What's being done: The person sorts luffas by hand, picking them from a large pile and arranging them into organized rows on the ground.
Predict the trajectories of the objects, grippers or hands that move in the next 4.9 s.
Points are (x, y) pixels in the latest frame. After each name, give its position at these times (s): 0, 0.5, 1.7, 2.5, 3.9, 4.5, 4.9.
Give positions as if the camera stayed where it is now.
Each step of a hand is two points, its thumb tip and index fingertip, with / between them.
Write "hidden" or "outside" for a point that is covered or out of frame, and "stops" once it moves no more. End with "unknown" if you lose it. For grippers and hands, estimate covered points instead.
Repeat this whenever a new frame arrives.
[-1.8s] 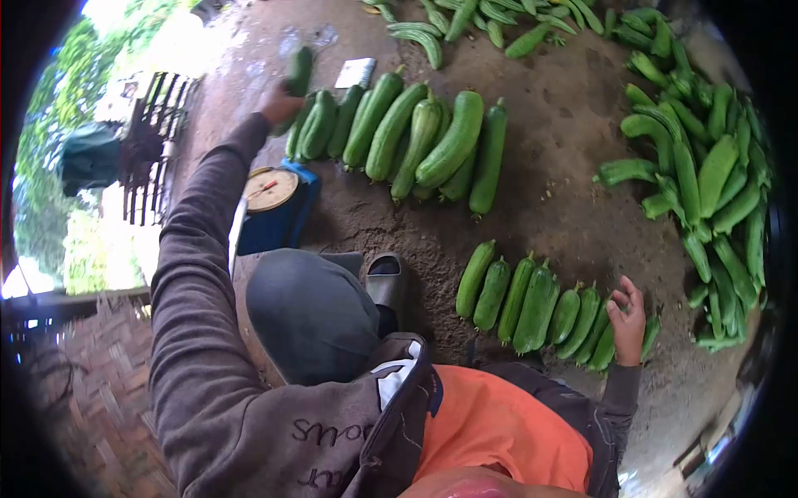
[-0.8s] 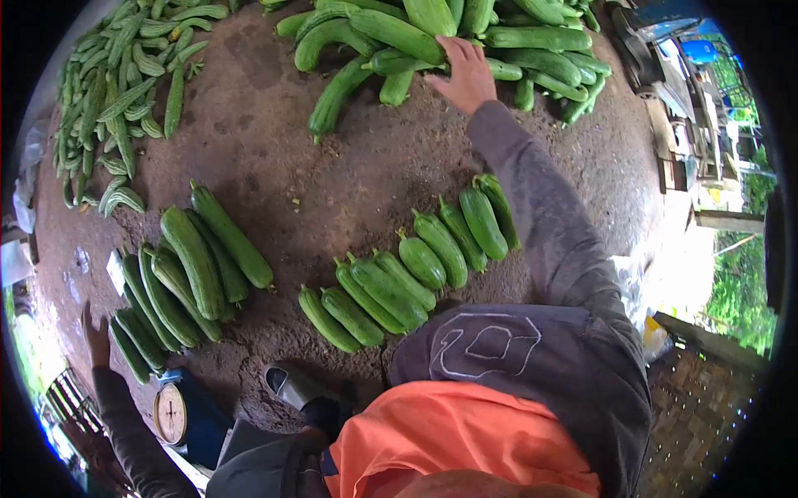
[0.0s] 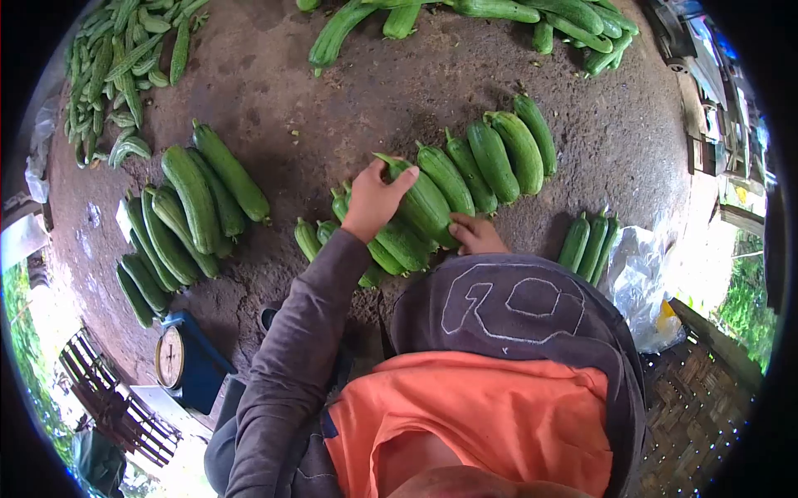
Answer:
long green luffa: outside outside (146, 212) (156, 230) stops
large light green luffa: hidden hidden outside outside (139, 256) stops
straight green luffa: (401, 19) (401, 19) (401, 19) (401, 19) (401, 19) (399, 12) (286, 124)
left hand: (411, 169)/(400, 169) (401, 187)/(373, 182) (170, 232)/(138, 230) (236, 165)/(201, 143) (158, 279)/(129, 270) (217, 137)/(194, 108) (285, 125)/(306, 115)
right hand: (449, 230)/(449, 222) (431, 4)/outside (435, 12)/outside (369, 6)/outside (402, 63)/(401, 53) (402, 19)/(405, 38) (339, 104)/(349, 94)

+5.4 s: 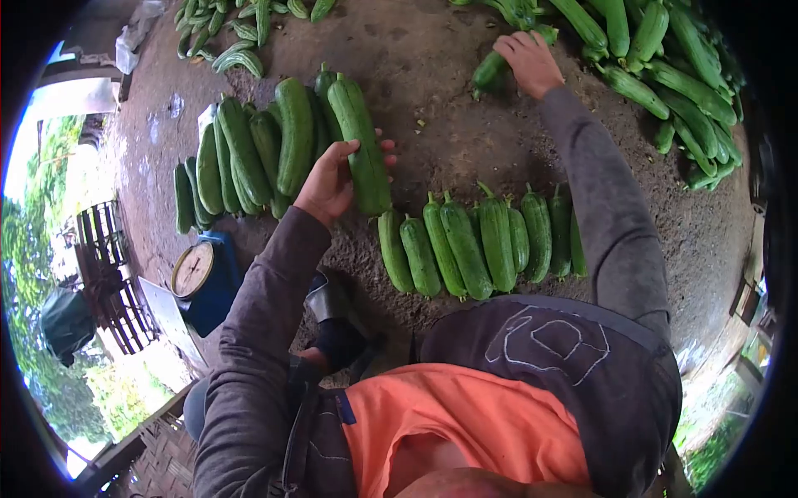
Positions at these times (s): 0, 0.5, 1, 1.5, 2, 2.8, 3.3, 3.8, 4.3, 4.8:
straight green luffa: (359, 143) (375, 143) (371, 93) (177, 158) (151, 185) (183, 196) stops
long slightly curved luffa: (496, 65) (515, 71) (407, 82) (264, 146) stops
long slender luffa: (579, 21) (579, 21) (579, 21) (579, 21) (579, 21) outside outside (614, 382) (615, 361) (615, 361)
medium green luffa: hidden hidden hidden hidden hidden hidden hidden (570, 45) (570, 45) (550, 53)
left hand: (355, 143)/(378, 132) (386, 144)/(391, 129) (399, 120)/(385, 99) (195, 173)/(190, 163) (161, 199)/(149, 200) (176, 199)/(172, 195) (182, 158)/(171, 132) (347, 202)/(363, 161) (393, 188)/(424, 149) (511, 111)/(496, 74)
right hand: (514, 57)/(497, 42) (515, 76)/(494, 59) (385, 72)/(401, 72) (242, 132)/(272, 111) (343, 126)/(337, 100) (569, 43)/(577, 19) (583, 34)/(594, 10) (646, 381)/(641, 375) (640, 243)/(641, 236) (538, 65)/(545, 71)

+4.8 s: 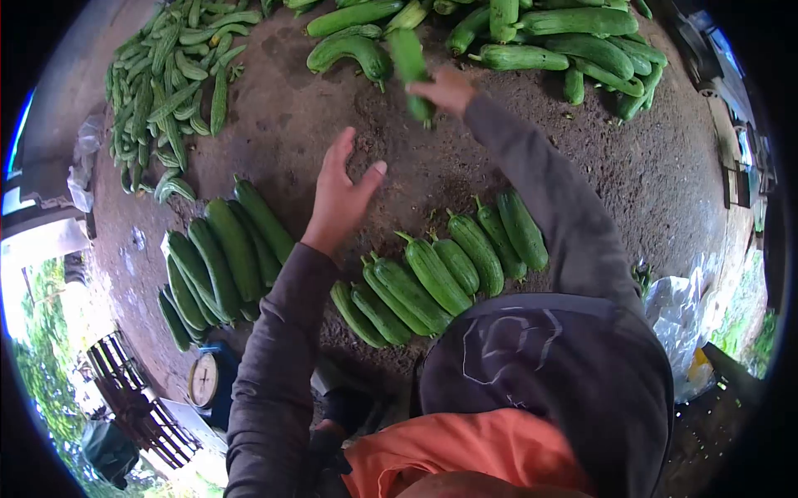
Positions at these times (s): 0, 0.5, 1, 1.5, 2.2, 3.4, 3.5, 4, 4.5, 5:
medium green luffa: (411, 75) (322, 214) (358, 236) (365, 285) (347, 344) (354, 318) stops
hook-shaped luffa: (350, 49) (345, 48) (558, 142) (561, 430) hidden hidden hidden hidden hidden hidden
straight slim luffa: (617, 379) (617, 379) (617, 379) (617, 379) (617, 379) (631, 302) (595, 271) (289, 262) (159, 306) hidden
left hand: (378, 164)/(356, 134) (336, 206)/(311, 193) (363, 215)/(353, 203) (373, 269)/(361, 245) (347, 334)/(342, 319) (365, 315)/(345, 301) (358, 312)/(332, 300) (307, 302)/(303, 284) (169, 300)/(159, 301) (164, 282)/(145, 274)
right hand: (405, 93)/(420, 92) (362, 71)/(386, 47) (574, 195)/(552, 189) (547, 431)/(540, 425) (603, 380)/(599, 376) (610, 348)/(603, 337) (588, 330)/(575, 320) (431, 357)/(417, 323) (520, 336)/(516, 313) (618, 377)/(622, 377)

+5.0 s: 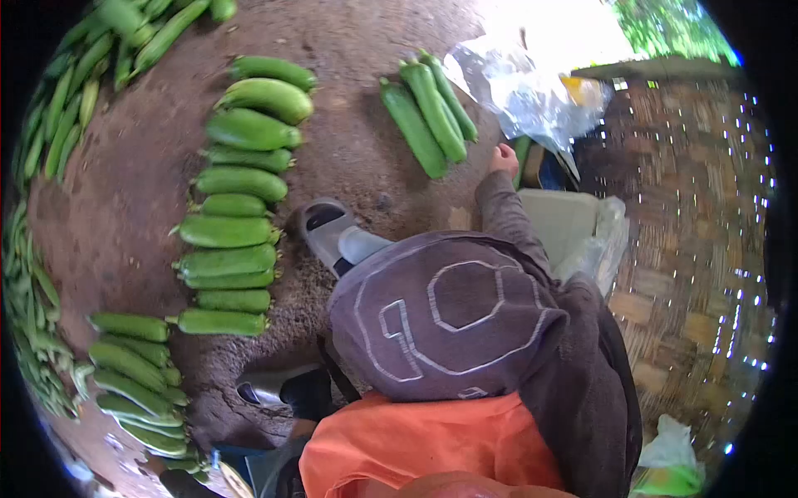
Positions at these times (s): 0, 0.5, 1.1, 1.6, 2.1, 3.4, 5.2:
slender dark luffa: (520, 159) (517, 162) (514, 156) (498, 120) (449, 81) hidden hidden
thick pale luffa: hidden hidden hidden hidden hidden (223, 4) (183, 45)
left hand: (134, 444)/(122, 452) (86, 398)/(67, 400) (107, 379)/(85, 370) (125, 370)/(103, 360) (137, 367)/(114, 357) (117, 246)/(96, 226) (127, 215)/(114, 208)
right hand: (495, 148)/(501, 146) (512, 194)/(514, 193) (501, 169)/(503, 176) (498, 158)/(499, 153) (470, 113)/(474, 102) outside (204, 15)/(183, 10)

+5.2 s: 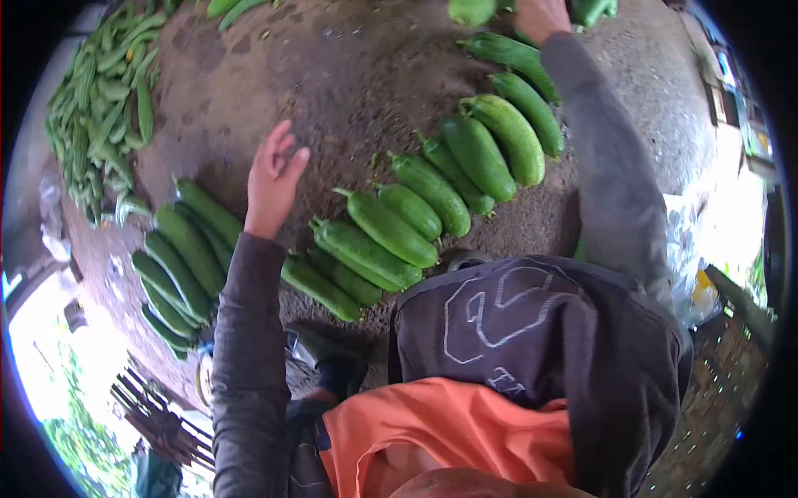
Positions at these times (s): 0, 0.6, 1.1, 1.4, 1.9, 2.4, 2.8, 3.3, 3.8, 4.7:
thick pale luffa: (474, 10) (301, 200) (255, 249) (272, 294) (314, 299) (340, 273) stops
thick dark green luffa: (509, 54) (509, 54) (516, 53) (531, 74) (333, 263) (348, 219) (399, 181) (415, 202) stops
bright green long-stemmed luffa: hidden (544, 43) (556, 55) (556, 55) (556, 55) (556, 55) (556, 55) (556, 55) (542, 40) (549, 54)
left hand: (304, 151)/(289, 124) (260, 179)/(302, 160) (233, 231)/(256, 222) (256, 282)/(268, 271) (310, 291)/(302, 281) (337, 292)/(305, 278) (331, 298)/(302, 273) (317, 291)/(293, 262) (280, 254)/(258, 221) (306, 259)/(289, 223)
right hand: outside (550, 71)/(560, 51) (518, 63)/(521, 33) (527, 74)/(541, 45) (336, 281)/(333, 239) (338, 232)/(347, 189) (388, 194)/(401, 149) (409, 209)/(429, 178) (554, 51)/(563, 33) (553, 91)/(572, 69)

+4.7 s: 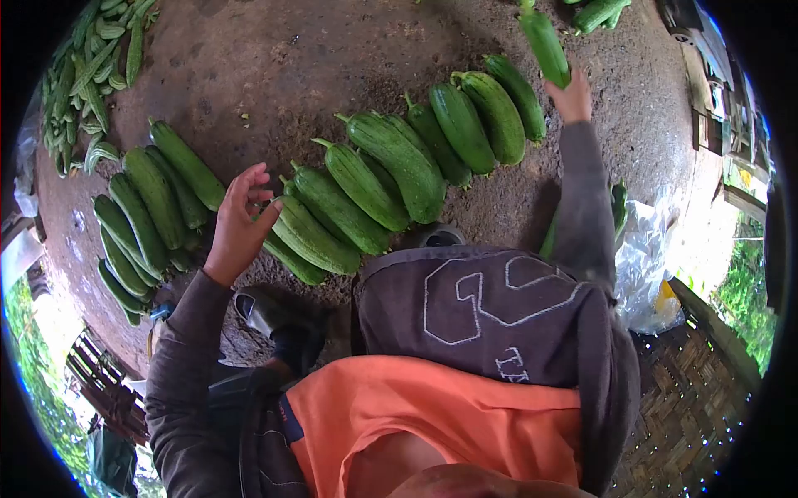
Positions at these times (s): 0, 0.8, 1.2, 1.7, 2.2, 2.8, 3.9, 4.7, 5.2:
bright green long-stemmed luffa: (545, 47) (432, 144) stops
ribbed green luffa: hidden outside outside (286, 35) (87, 255) (108, 276) hidden hidden hidden
light green ribbed luffa: hidden outside outside outside outside (415, 51) (508, 111) (493, 109) (500, 106)
left hand: (276, 205)/(264, 165) (311, 88)/(296, 48) (318, 90)/(304, 57) (293, 25)/(306, 27) (102, 264)/(89, 267) (116, 279)/(113, 293) (261, 151)/(256, 114) (283, 126)/(286, 85) (286, 95)/(293, 49)
right hand: (543, 81)/(565, 65) outside outside outside outside (443, 84)/(444, 57) (519, 154)/(525, 116) (499, 159)/(518, 119) outside

